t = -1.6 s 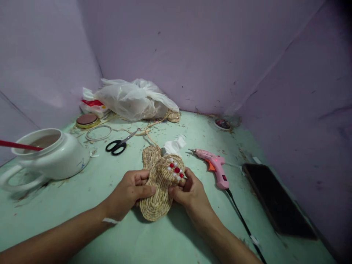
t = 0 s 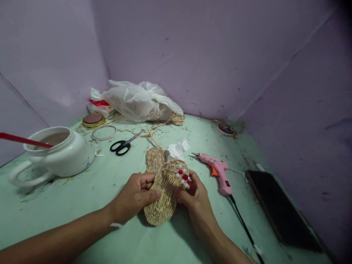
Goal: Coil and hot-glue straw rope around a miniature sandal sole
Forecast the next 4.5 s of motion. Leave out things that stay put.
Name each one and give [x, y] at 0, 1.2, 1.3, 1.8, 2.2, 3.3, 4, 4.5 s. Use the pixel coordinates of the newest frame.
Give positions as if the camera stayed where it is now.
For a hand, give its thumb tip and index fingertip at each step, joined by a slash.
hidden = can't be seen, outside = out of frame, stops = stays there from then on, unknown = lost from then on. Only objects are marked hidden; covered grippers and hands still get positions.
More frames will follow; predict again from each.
miniature straw sandal with red and white beads: [167, 190] [167, 192] [167, 192] [166, 193] [166, 192] [165, 181] [162, 177] [163, 177]
left hand: [167, 196]/[170, 191] [164, 200]/[164, 196] [165, 199]/[165, 195] [165, 200]/[165, 197] [164, 200]/[164, 195] [157, 176]/[147, 160] [163, 186]/[161, 193] [166, 184]/[163, 186]
right hand: [173, 187]/[178, 171] [171, 186]/[178, 171] [171, 186]/[178, 170] [170, 186]/[177, 171] [170, 187]/[176, 172] [170, 189]/[169, 185] [158, 205]/[163, 192] [162, 200]/[165, 188]

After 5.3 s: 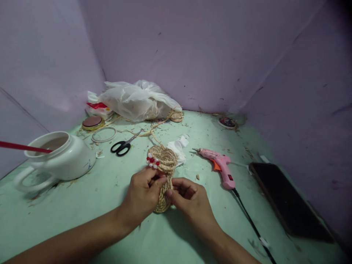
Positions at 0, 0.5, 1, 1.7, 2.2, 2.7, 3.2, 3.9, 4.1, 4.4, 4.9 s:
miniature straw sandal with red and white beads: [164, 175] [206, 135] hidden hidden [205, 134] stops
coiled straw sole with loose rope tail: [151, 163] [151, 163] [151, 163] [151, 163] [151, 163] [151, 163] [151, 163] [156, 168] [154, 178] [155, 196] [177, 202]
crumpled white tissue: [178, 149] [178, 149] [178, 149] [188, 135] [161, 163] [157, 173] [140, 136] [115, 135] stops
left hand: [163, 178]/[163, 183] [150, 170]/[149, 179] [146, 165]/[145, 163] [146, 167]/[147, 167] [145, 166]/[151, 152] [147, 169]/[146, 177] [127, 134]/[127, 137] [158, 155]/[152, 154] [161, 160]/[159, 160] [163, 176]/[165, 170] [163, 173]/[157, 171]
right hand: [163, 192]/[164, 185] [209, 144]/[212, 142] unknown

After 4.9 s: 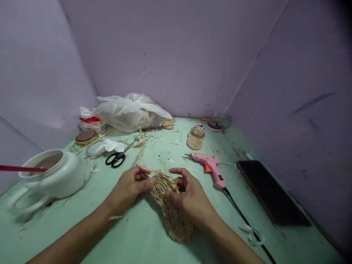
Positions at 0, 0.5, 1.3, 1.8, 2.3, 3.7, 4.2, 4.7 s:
coiled straw sole with loose rope tail: [171, 205] [165, 197] [161, 197] [162, 215] [164, 220] [165, 214] [165, 206] [150, 192]
left hand: [157, 179]/[152, 179] [151, 193]/[160, 193] [145, 203]/[156, 191] [145, 181]/[152, 180] [146, 190]/[155, 191] [145, 179]/[151, 181] [142, 175]/[145, 164] [145, 193]/[151, 193]
right hand: [165, 194]/[168, 173] [175, 201]/[164, 197] [177, 203]/[166, 197] [159, 205]/[164, 196] [158, 213]/[160, 198] [160, 194]/[159, 189] [165, 186]/[167, 183] [171, 178]/[168, 172]

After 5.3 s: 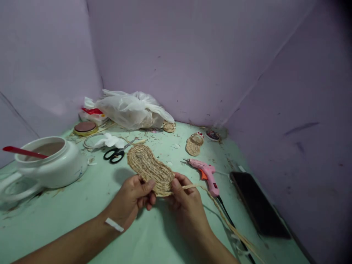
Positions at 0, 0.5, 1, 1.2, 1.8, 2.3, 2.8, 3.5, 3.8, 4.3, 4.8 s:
coiled straw sole with loose rope tail: [151, 170] [141, 164] [142, 163] [141, 162] [148, 169] [151, 174] [154, 178] [155, 183] [156, 184] [157, 187] [155, 188]
right hand: [173, 179]/[171, 175] [174, 179]/[172, 175] [171, 181]/[171, 178] [173, 178]/[174, 177] [174, 183]/[172, 180] [173, 181]/[175, 175] [170, 185]/[171, 179] [166, 187]/[167, 172] [169, 188]/[163, 179] [164, 187]/[160, 181] [164, 186]/[160, 180]

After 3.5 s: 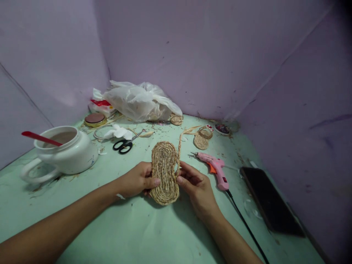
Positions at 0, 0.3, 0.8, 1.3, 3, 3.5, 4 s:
coiled straw sole with loose rope tail: [164, 173] [165, 174] [166, 178] [163, 178] [156, 158] [151, 153] [160, 169]
left hand: [167, 183]/[165, 184] [167, 186]/[163, 186] [170, 179]/[164, 176] [163, 168]/[159, 173] [155, 152]/[149, 155] unknown
right hand: [175, 177]/[176, 163] [177, 179]/[172, 169] [172, 178]/[169, 172] [172, 177]/[169, 171] [176, 181]/[179, 171] [177, 178]/[176, 172] [183, 177]/[173, 171]

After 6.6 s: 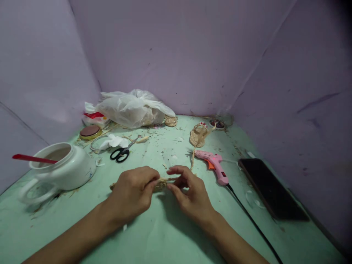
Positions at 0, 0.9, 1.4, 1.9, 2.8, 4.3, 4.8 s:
coiled straw sole with loose rope tail: [159, 184] [146, 164] [146, 164] [142, 177] [145, 163] [148, 171] [150, 168]
pink hot glue gun: [215, 161] [215, 161] [215, 161] [215, 161] [210, 163] [211, 172] hidden
left hand: [156, 180]/[159, 182] [159, 182]/[165, 180] [138, 161]/[137, 171] [143, 163]/[133, 170] [148, 169]/[146, 155] [146, 179]/[154, 170] [144, 175]/[149, 173]
right hand: [170, 184]/[170, 173] [165, 183]/[162, 184] [166, 184]/[161, 186] [216, 156]/[225, 158] [209, 169]/[215, 175] [206, 188]/[195, 181] unknown

